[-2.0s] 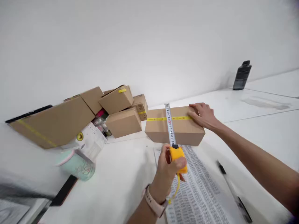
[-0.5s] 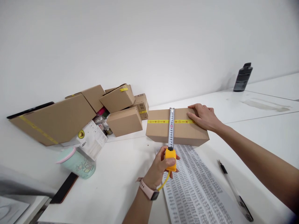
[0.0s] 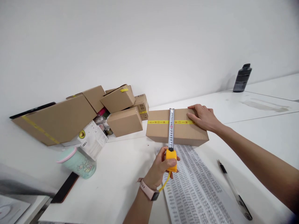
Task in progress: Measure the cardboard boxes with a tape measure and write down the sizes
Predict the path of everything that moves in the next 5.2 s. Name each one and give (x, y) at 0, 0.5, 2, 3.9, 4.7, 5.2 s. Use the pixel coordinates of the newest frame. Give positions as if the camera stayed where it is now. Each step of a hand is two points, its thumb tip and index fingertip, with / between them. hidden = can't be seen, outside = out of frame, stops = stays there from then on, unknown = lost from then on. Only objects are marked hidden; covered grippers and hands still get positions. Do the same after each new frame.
yellow tape measure: (171, 161) (163, 158) (162, 136) (169, 125) stops
black and clear pen: (234, 189) (234, 189) (234, 189) hidden (246, 175) (244, 175)
left hand: (177, 160)/(174, 152) (168, 158)/(165, 146) (165, 145)/(168, 130) (219, 197)/(218, 183) (217, 192)/(218, 185) (218, 193)/(218, 185)
right hand: (188, 113)/(188, 110) (189, 114)/(188, 110) (214, 118)/(215, 108) unknown

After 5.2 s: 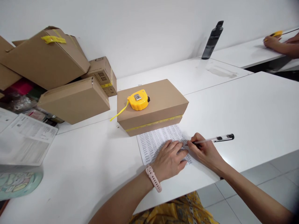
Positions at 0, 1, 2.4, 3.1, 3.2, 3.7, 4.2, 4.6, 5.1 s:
black and clear pen: (210, 141) (211, 139) (212, 139) (215, 138) (213, 138) (214, 138) (214, 138) (223, 139) (197, 147)
left hand: (187, 161)/(188, 153) (187, 161)/(187, 153) (187, 160)/(187, 153) (187, 160)/(187, 153) (187, 160)/(187, 153) (187, 160)/(187, 154) (187, 160)/(187, 153) (187, 160)/(187, 153) (174, 147)/(181, 142)
right hand: (187, 142)/(193, 146) (189, 141)/(194, 146) (190, 140)/(195, 145) (191, 139)/(195, 145) (190, 139)/(195, 145) (191, 139)/(196, 144) (191, 139)/(196, 145) (193, 136)/(197, 140) (200, 136)/(189, 128)

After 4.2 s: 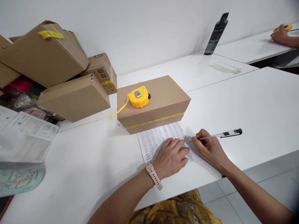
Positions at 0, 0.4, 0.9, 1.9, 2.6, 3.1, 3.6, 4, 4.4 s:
yellow tape measure: (140, 97) (140, 97) (140, 97) (156, 109) (99, 107) (103, 107) (106, 106) (104, 106) (146, 159)
black and clear pen: (216, 136) (226, 137) (198, 145) (200, 148) stops
left hand: (188, 158)/(188, 151) (188, 158)/(188, 151) (175, 145)/(182, 140) (164, 104)/(157, 100) (93, 99)/(98, 102) (97, 99)/(101, 102) (101, 99)/(105, 102) (104, 103)/(105, 104) (154, 174)/(151, 148)
right hand: (193, 137)/(197, 142) (195, 134)/(199, 138) (202, 134)/(190, 126) (190, 100)/(175, 116) (178, 79)/(184, 90) (174, 84)/(179, 93) (175, 83)/(175, 93) (174, 83)/(179, 89) (162, 63)/(167, 73)

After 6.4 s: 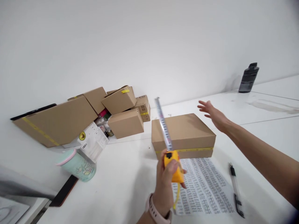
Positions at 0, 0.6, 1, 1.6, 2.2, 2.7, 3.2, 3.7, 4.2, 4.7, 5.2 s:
yellow tape measure: (173, 167) (147, 140) (166, 161) (189, 184) (193, 185) (195, 185) (139, 165) (143, 164) (151, 168) (180, 215) (178, 150)
cardboard box with yellow tape stripe: (183, 136) (182, 134) (179, 126) (179, 126) (179, 127) (179, 126) (183, 143) (182, 144) (178, 139) stops
left hand: (174, 157)/(172, 152) (148, 131)/(149, 132) (168, 149)/(166, 145) (195, 173)/(190, 171) (204, 178)/(193, 172) (206, 181)/(192, 169) (137, 157)/(136, 153) (142, 157)/(143, 153) (158, 163)/(151, 153) outside/(185, 204) (191, 163)/(173, 129)
right hand: (207, 103)/(196, 103) (199, 118)/(198, 115) (195, 105)/(195, 114) (195, 105)/(197, 113) (195, 105)/(197, 113) (196, 105)/(197, 113) (210, 123)/(199, 125) (213, 140)/(206, 135) (211, 130)/(208, 125) (228, 131)/(216, 129) (189, 138)/(179, 136)

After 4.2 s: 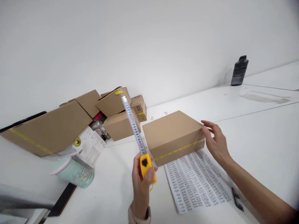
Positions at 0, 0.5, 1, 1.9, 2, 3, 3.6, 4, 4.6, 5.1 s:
yellow tape measure: (148, 169) (176, 213) (172, 149) (159, 129) stops
black and clear pen: (235, 194) (235, 194) (235, 194) outside outside (264, 181) (262, 181) (260, 179) (260, 178) (262, 179)
left hand: (152, 163)/(146, 154) outside/(181, 202) (184, 162)/(165, 128) (236, 218)/(233, 188) outside/(232, 189) outside/(225, 193) stops
right hand: (203, 126)/(201, 121) (217, 126)/(207, 125) (181, 136)/(171, 135) (259, 165)/(247, 160) (260, 172)/(250, 165) (219, 174)/(228, 181) (219, 175)/(229, 184) stops

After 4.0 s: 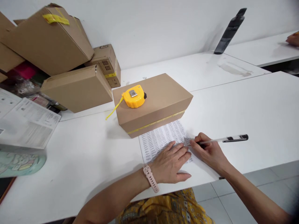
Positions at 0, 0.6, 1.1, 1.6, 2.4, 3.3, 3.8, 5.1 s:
black and clear pen: (221, 140) (221, 140) (223, 140) (222, 140) (223, 139) (225, 138) (224, 138) (185, 154)
right hand: (190, 140)/(196, 146) (190, 140)/(197, 146) (190, 139)/(197, 146) (191, 139)/(197, 145) (192, 139)/(198, 145) (193, 139)/(199, 144) (193, 139)/(199, 144) (196, 141)/(182, 129)

